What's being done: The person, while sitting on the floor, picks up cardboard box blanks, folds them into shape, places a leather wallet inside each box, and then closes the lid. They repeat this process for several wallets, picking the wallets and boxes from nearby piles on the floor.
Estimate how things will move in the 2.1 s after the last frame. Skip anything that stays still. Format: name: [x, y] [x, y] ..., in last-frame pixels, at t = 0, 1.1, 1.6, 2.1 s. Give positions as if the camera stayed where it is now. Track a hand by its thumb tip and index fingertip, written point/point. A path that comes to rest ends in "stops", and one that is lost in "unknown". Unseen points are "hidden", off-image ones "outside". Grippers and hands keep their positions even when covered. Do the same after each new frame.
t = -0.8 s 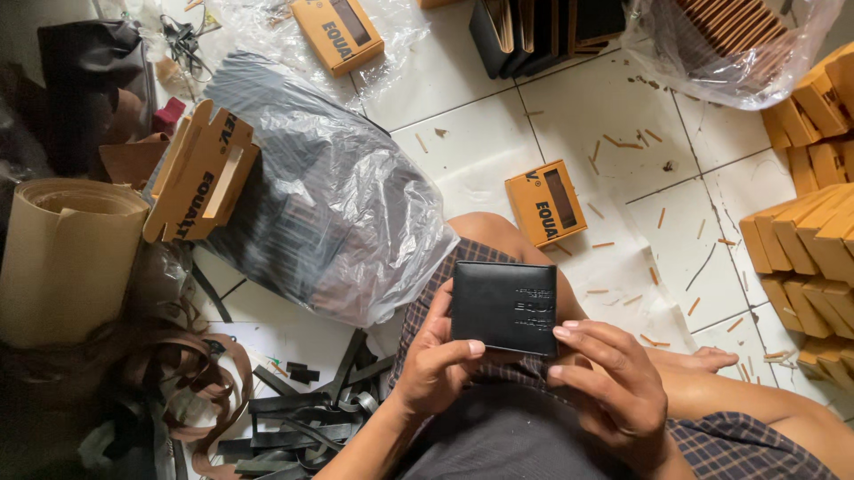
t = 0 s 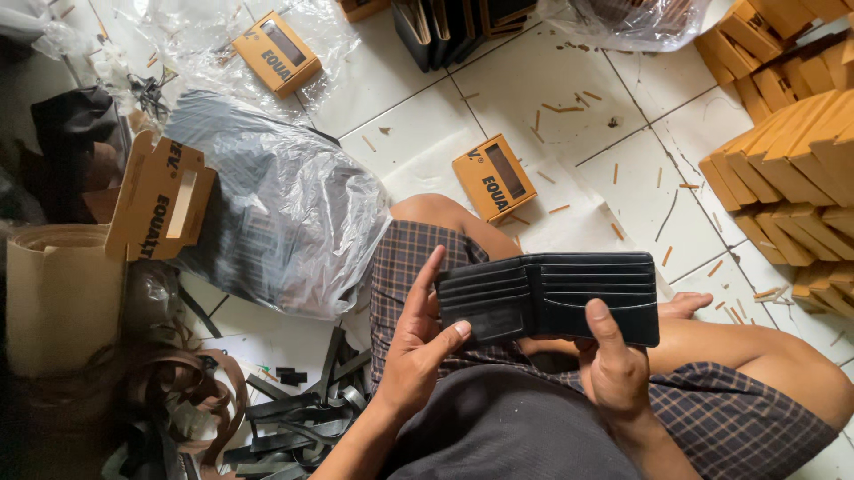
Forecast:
black leather wallet: [544, 301] [585, 289] [549, 309] [570, 317]
left hand: [469, 331]/[447, 260] [534, 334]/[545, 282] [565, 356]/[537, 277] [522, 304]/[529, 302]
right hand: [602, 307]/[623, 285] [592, 336]/[626, 301] [585, 308]/[563, 291] [649, 297]/[650, 281]

